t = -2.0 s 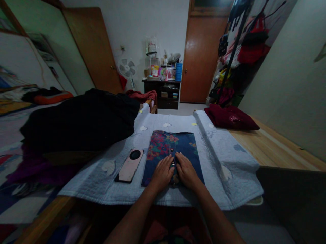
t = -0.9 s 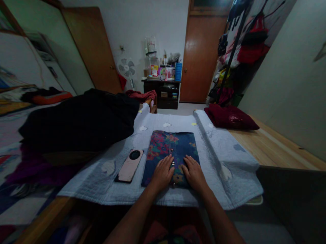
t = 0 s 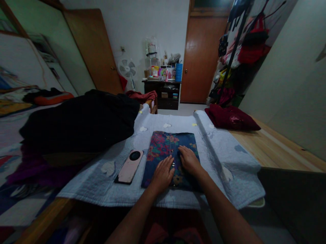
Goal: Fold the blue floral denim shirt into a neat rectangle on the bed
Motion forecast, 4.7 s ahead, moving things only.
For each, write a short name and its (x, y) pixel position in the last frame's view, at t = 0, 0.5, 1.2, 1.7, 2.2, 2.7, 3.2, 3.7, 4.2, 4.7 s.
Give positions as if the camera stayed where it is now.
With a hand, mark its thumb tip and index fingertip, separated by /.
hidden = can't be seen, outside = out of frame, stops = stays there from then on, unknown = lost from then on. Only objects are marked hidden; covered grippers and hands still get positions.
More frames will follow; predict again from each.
left hand: (173, 169)/(174, 159) (173, 169)/(174, 159) (177, 149)/(178, 142) (176, 150)/(177, 142) (176, 150)/(176, 142) (176, 140)/(176, 136) stops
right hand: (182, 155)/(178, 149) (176, 147)/(176, 140) (179, 144)/(178, 140) (177, 141)/(178, 137) (178, 140)/(177, 135) (178, 140)/(178, 135) (179, 139)/(178, 135) (179, 138)/(179, 134) (180, 138)/(181, 134) (181, 136)/(180, 134)

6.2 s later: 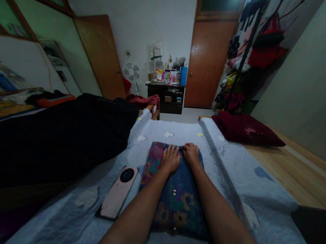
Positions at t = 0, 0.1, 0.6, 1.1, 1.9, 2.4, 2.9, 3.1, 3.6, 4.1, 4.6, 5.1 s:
left hand: (179, 156)/(179, 148) (179, 155)/(179, 147) (179, 150)/(181, 147) stops
right hand: (184, 149)/(182, 148) (184, 149)/(182, 148) (184, 149)/(182, 149) (184, 150)/(182, 148) (185, 149)/(182, 148) (184, 149)/(182, 148) (185, 149)/(182, 149) (186, 149)/(183, 149) (188, 148)/(186, 148) (191, 148)/(188, 147) (193, 148)/(190, 147) (194, 150)/(192, 145)

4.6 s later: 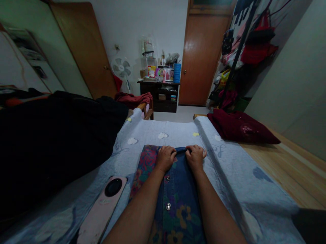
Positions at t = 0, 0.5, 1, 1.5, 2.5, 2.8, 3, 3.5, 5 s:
right hand: (188, 150)/(185, 149) (190, 153)/(187, 146) (190, 154)/(186, 151) (189, 151)/(186, 150) (190, 152)/(187, 150) (189, 152)/(186, 150) (187, 151)/(185, 149) (179, 152)/(176, 152) (180, 153)/(177, 153)

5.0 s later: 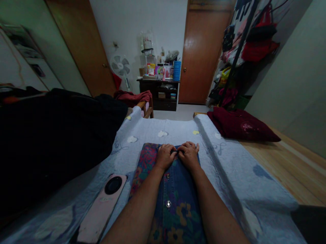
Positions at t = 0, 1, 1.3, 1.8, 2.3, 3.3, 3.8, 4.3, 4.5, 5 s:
left hand: (176, 152)/(176, 152) (171, 149)/(173, 145) (171, 150)/(174, 149) (172, 150)/(174, 148) (171, 150)/(174, 148) (168, 151)/(171, 150) (168, 151)/(171, 150) (168, 150)/(172, 149) stops
right hand: (180, 151)/(177, 151) (188, 148)/(186, 144) (184, 149)/(180, 148) (184, 150)/(181, 147) (182, 151)/(176, 148) (179, 153)/(178, 147) (180, 153)/(182, 145) (181, 151)/(184, 145) (182, 150)/(185, 144) (188, 149)/(191, 142)

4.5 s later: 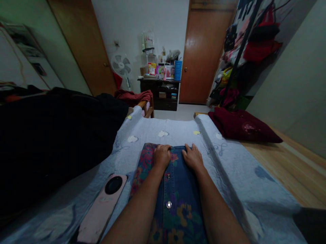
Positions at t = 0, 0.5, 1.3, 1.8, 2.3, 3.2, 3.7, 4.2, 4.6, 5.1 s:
left hand: (168, 150)/(172, 148) (169, 150)/(171, 147) (174, 153)/(178, 149) stops
right hand: (183, 151)/(186, 144) (188, 149)/(192, 142) (181, 152)/(178, 149) (181, 153)/(179, 148) (182, 152)/(182, 147) (184, 150)/(184, 143) (180, 152)/(177, 150) stops

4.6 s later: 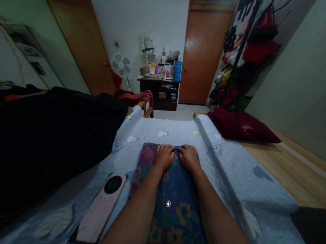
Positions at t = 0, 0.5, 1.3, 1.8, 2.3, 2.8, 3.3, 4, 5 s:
left hand: (174, 152)/(176, 149) (174, 153)/(177, 148) (178, 156)/(177, 149) (178, 155)/(177, 148) (176, 155)/(177, 148) (176, 155)/(177, 148) (175, 155)/(177, 148) (168, 159)/(170, 152) (166, 159)/(166, 149)
right hand: (180, 152)/(177, 149) (180, 152)/(177, 149) (181, 153)/(182, 146) (182, 151)/(186, 144) (186, 150)/(192, 145) (186, 156)/(191, 146) (172, 178)/(175, 163) (172, 179)/(175, 165) (164, 187)/(164, 173)

